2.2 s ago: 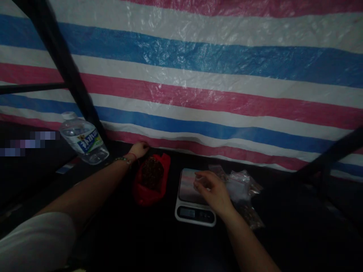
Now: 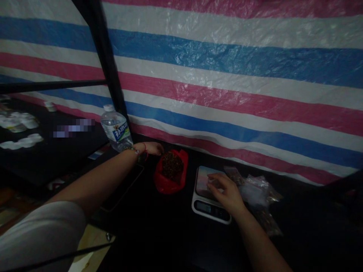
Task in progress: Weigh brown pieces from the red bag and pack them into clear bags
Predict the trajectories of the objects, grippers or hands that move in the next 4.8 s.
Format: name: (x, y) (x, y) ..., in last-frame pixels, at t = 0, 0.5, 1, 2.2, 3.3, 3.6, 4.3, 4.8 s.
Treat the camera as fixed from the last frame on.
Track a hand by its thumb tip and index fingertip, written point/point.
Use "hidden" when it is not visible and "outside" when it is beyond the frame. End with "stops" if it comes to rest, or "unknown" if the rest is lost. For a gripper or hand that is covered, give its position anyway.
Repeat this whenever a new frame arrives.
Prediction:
small clear cup: (211, 184) (210, 184) (210, 185) (217, 177) (228, 182) (224, 184) stops
left hand: (160, 156)/(163, 156) (159, 155)/(161, 155) (153, 157)/(157, 157) (172, 148)/(175, 148) (183, 147)/(183, 148) unknown
right hand: (209, 185)/(207, 178) (207, 186)/(205, 180) (207, 186)/(205, 179) (214, 178)/(216, 167) (223, 184)/(224, 173) (220, 184)/(221, 176) stops

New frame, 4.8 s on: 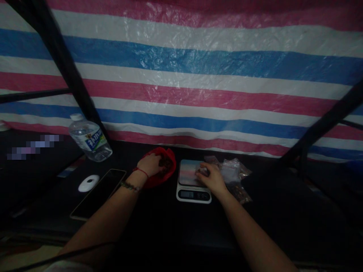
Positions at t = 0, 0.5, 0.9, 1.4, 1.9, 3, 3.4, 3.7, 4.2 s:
small clear cup: (201, 172) (200, 173) (175, 167) (167, 160) (158, 163) (156, 162) stops
left hand: (165, 168)/(162, 162) (161, 168)/(163, 163) (158, 160)/(161, 159) (146, 162)/(145, 163) (149, 156)/(150, 159) (148, 154)/(154, 156) stops
right hand: (198, 174)/(199, 165) (197, 175)/(198, 166) (175, 173)/(173, 161) (169, 161)/(167, 161) (159, 168)/(155, 161) (157, 166)/(154, 162) (155, 164)/(151, 162) (156, 164)/(153, 160) (155, 165)/(153, 158)

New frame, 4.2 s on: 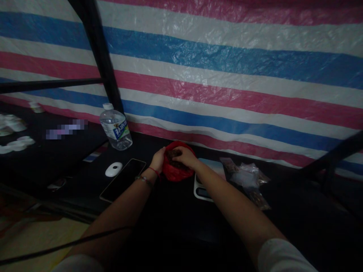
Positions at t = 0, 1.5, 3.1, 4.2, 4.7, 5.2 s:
small clear cup: (174, 155) (175, 159) (176, 155) (215, 168) stops
left hand: (168, 147)/(173, 149) (169, 148)/(171, 150) (165, 144)/(173, 145) (168, 151)/(171, 149) (181, 154)/(183, 153) (187, 162)/(184, 157)
right hand: (173, 160)/(172, 152) (178, 161)/(173, 160) (173, 161)/(173, 152) (220, 166)/(225, 154) (234, 167)/(229, 166) (231, 171)/(225, 170)

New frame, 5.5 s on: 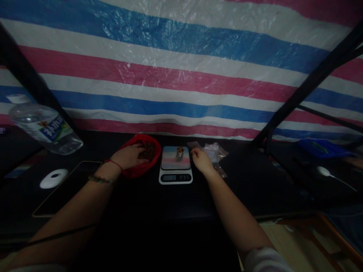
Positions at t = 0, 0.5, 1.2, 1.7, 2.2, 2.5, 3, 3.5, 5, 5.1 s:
left hand: (149, 160)/(148, 151) (144, 159)/(145, 157) (139, 155)/(143, 154) (172, 145)/(175, 145) (183, 150)/(185, 152) (184, 150)/(185, 153) (180, 143)/(184, 147) (166, 154)/(166, 156) (155, 153)/(151, 149) (155, 153)/(150, 150)

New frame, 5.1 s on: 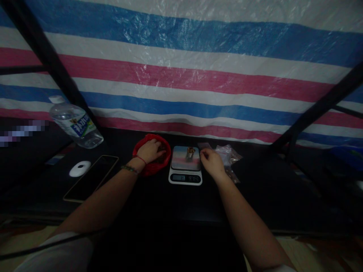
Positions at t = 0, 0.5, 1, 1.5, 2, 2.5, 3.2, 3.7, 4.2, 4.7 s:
left hand: (166, 151)/(161, 148) (165, 151)/(161, 149) (161, 144)/(158, 146) (177, 143)/(172, 147) (188, 151)/(184, 152) (187, 148)/(187, 147) (164, 170)/(164, 170) (164, 168)/(164, 169) (162, 151)/(164, 150) unknown

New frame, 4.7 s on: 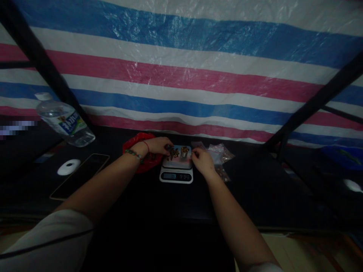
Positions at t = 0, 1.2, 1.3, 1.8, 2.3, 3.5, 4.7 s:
small clear zip bag: hidden hidden hidden hidden (212, 150) (161, 154) (161, 154)
right hand: (193, 154)/(190, 153) (193, 154)/(191, 154) (193, 154)/(191, 154) (206, 148)/(205, 146) (217, 151)/(217, 147) (165, 158)/(166, 154) (167, 157)/(164, 153)

